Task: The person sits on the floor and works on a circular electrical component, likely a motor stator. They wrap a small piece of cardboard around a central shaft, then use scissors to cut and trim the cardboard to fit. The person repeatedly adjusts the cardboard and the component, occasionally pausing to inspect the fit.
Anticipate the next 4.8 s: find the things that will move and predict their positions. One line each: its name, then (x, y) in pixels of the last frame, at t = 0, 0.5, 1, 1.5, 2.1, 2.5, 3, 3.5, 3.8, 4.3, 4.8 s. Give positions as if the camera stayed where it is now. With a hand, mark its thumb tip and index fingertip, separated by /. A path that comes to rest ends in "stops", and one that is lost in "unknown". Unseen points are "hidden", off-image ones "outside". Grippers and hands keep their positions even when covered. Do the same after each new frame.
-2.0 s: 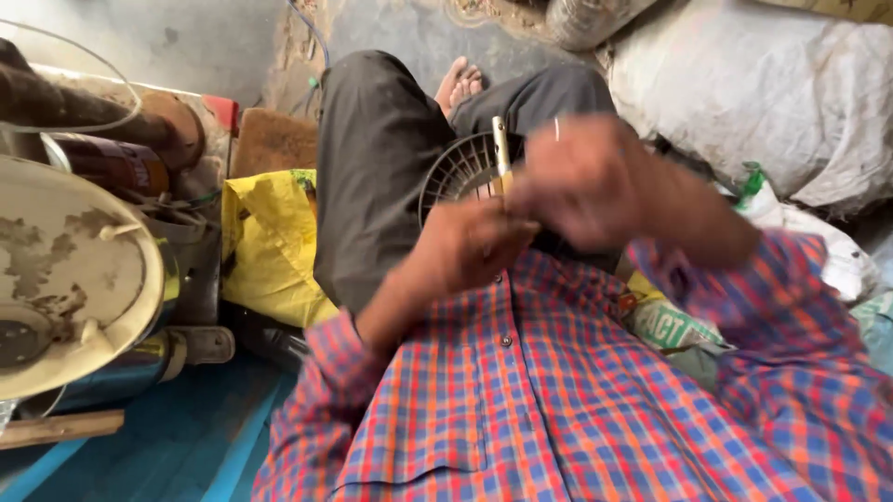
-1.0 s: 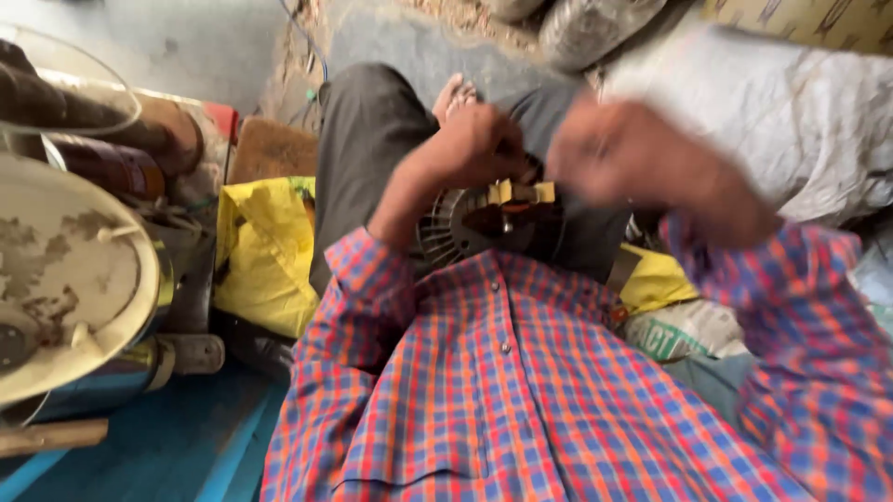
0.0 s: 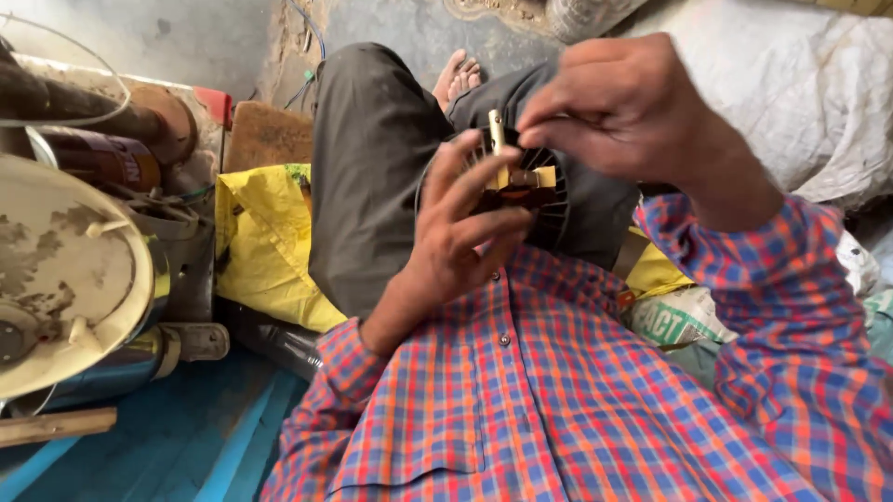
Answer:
left hand: (521, 228)/(525, 213) (520, 151)/(503, 137) (497, 153)/(491, 147) (517, 248)/(518, 240) (511, 241)/(516, 228) (507, 150)/(501, 140) (474, 186)/(470, 181) (479, 206)/(486, 179) (512, 149)/(500, 137) (509, 202)/(516, 193) (517, 156)/(515, 148)
right hand: (527, 137)/(534, 117) (554, 179)/(556, 174) (519, 125)/(522, 115) (509, 163)/(509, 154) (507, 173)/(510, 173) (532, 212)/(535, 209) (515, 124)/(516, 115) (507, 129)/(515, 127) (507, 132)/(511, 120) (538, 273)/(552, 268) (561, 143)/(576, 134)

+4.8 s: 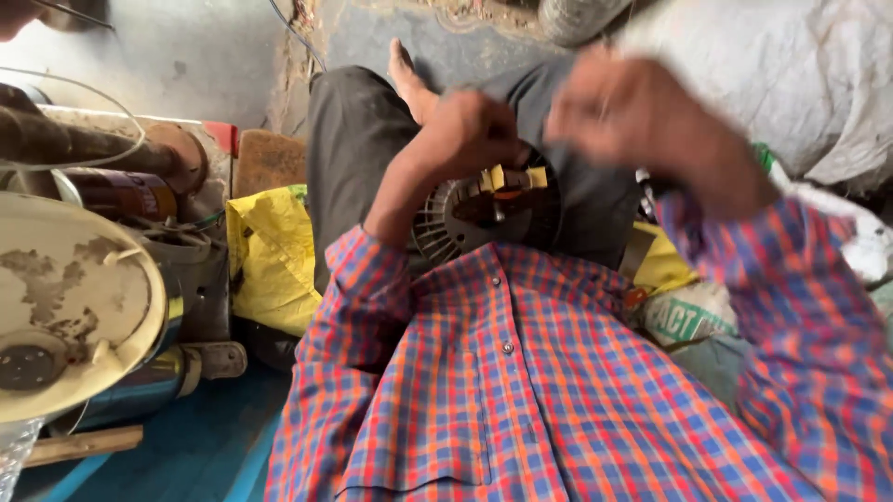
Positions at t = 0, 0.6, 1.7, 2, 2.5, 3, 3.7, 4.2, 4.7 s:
round motor stator with metal shaft: (502, 187) (506, 174) (510, 183) (512, 184) (523, 184) (506, 176) (497, 192) (506, 188) (500, 185)
left hand: (512, 151)/(510, 144) (508, 145)/(495, 139) (527, 220)/(533, 191) (513, 208)/(508, 202) (522, 150)/(519, 141) (511, 123)/(500, 113) (517, 145)/(499, 139) (512, 225)/(513, 217) (498, 209)/(485, 209)
right hand: (553, 134)/(568, 124) (524, 106)/(527, 96) (554, 158)/(556, 145) (511, 123)/(515, 110) (554, 261)/(552, 256) (539, 97)/(541, 88) (529, 111)/(535, 102) (514, 165)/(514, 159) (513, 105)/(514, 98)

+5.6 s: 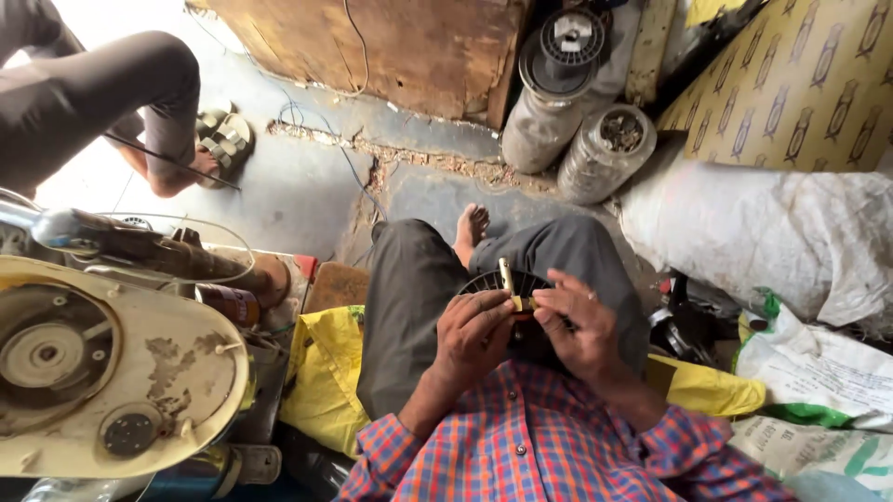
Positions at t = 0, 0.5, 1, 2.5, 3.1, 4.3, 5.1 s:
left hand: (514, 314)/(511, 302) (509, 312)/(503, 302) (515, 283)/(510, 277) (503, 337)/(499, 331) (484, 316)/(479, 307) (392, 265)/(399, 255) (406, 261)/(414, 253)
right hand: (538, 310)/(541, 296) (516, 289)/(502, 283) (546, 297)/(553, 294) (503, 291)/(504, 289) (503, 283)/(503, 278) (562, 255)/(567, 222) (547, 271)/(536, 269)

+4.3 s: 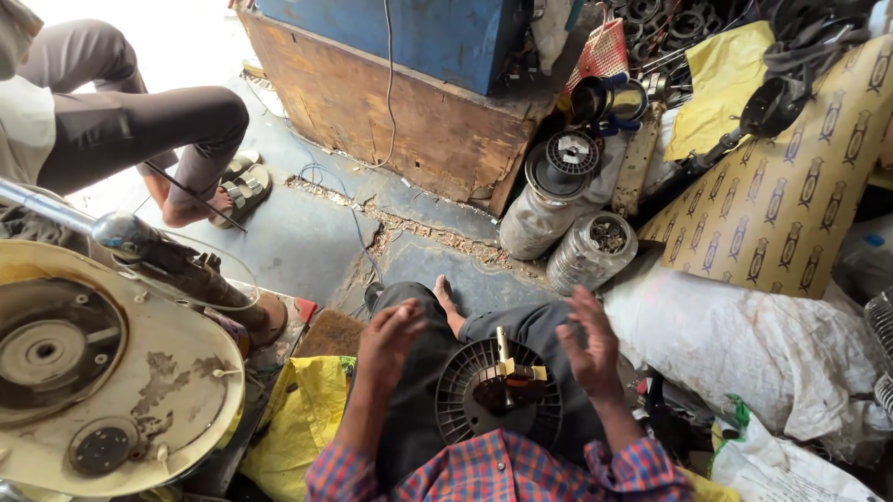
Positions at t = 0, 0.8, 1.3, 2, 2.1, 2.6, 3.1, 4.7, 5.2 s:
right hand: (562, 327)/(570, 298) (540, 344)/(530, 341) (531, 347)/(525, 341) (528, 344)/(522, 338) (526, 344)/(521, 338) (537, 342)/(529, 341) (528, 346)/(530, 340) stops

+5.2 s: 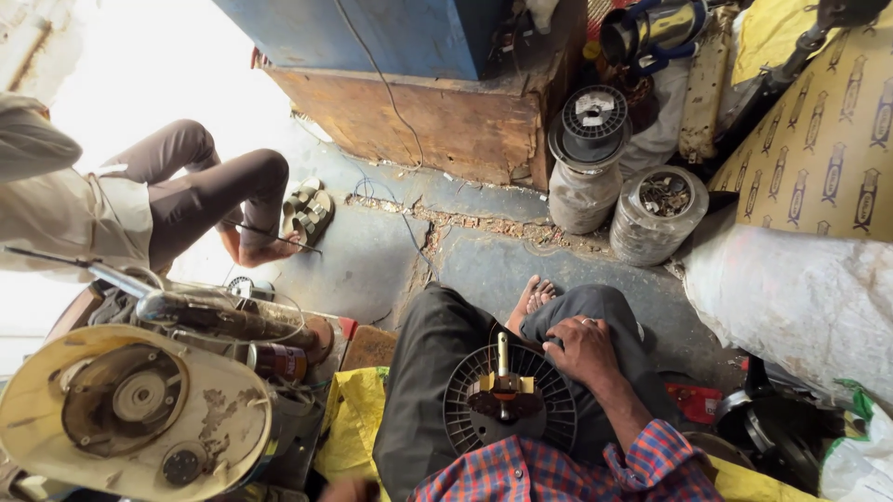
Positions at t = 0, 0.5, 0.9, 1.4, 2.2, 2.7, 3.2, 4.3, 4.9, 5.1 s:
round motor stator with metal shaft: (504, 393) (511, 390) (525, 401) (538, 420) (543, 416) (530, 409) (541, 409) (538, 404) (540, 418) (542, 421)
left hand: (361, 484)/(358, 472) (485, 405)/(486, 386) (507, 411)/(501, 399) (504, 382)/(507, 369) (533, 381)/(528, 373) (515, 381)/(509, 376) (495, 419)/(491, 419) (507, 413)/(510, 408) (512, 397)/(514, 391) (514, 447)/(510, 444)
right hand: (547, 347)/(551, 335) (569, 324)/(572, 306) (535, 354)/(518, 339) (526, 383)/(527, 376) (544, 454)/(548, 459) (541, 360)/(549, 350) (533, 370)/(532, 363) (524, 467)/(527, 463) (530, 489)/(532, 483) (533, 384)/(535, 376)

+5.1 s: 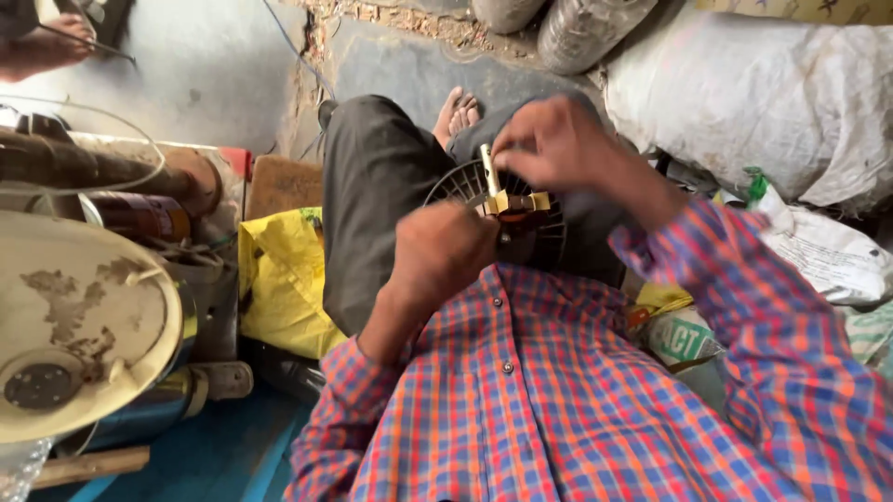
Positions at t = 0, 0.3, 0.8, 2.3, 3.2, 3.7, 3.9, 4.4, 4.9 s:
round motor stator with metal shaft: (508, 211) (499, 213) (498, 207) (487, 193) (497, 178) (485, 194) (479, 208) (487, 202) (498, 195)
left hand: (501, 237)/(497, 234) (506, 179)/(499, 170) (483, 160)/(472, 163) (457, 196)/(446, 166) (412, 169)/(405, 148) (455, 223)/(452, 199) (452, 236)/(444, 214) (487, 222)/(484, 178) (506, 214)/(498, 201)
right hand: (506, 166)/(506, 156) (537, 199)/(544, 197) (512, 142)/(510, 133) (513, 146)/(477, 146) (528, 141)/(503, 143) (515, 196)/(488, 172) (498, 215)/(479, 189) (494, 220)/(493, 183) (498, 214)/(508, 187)

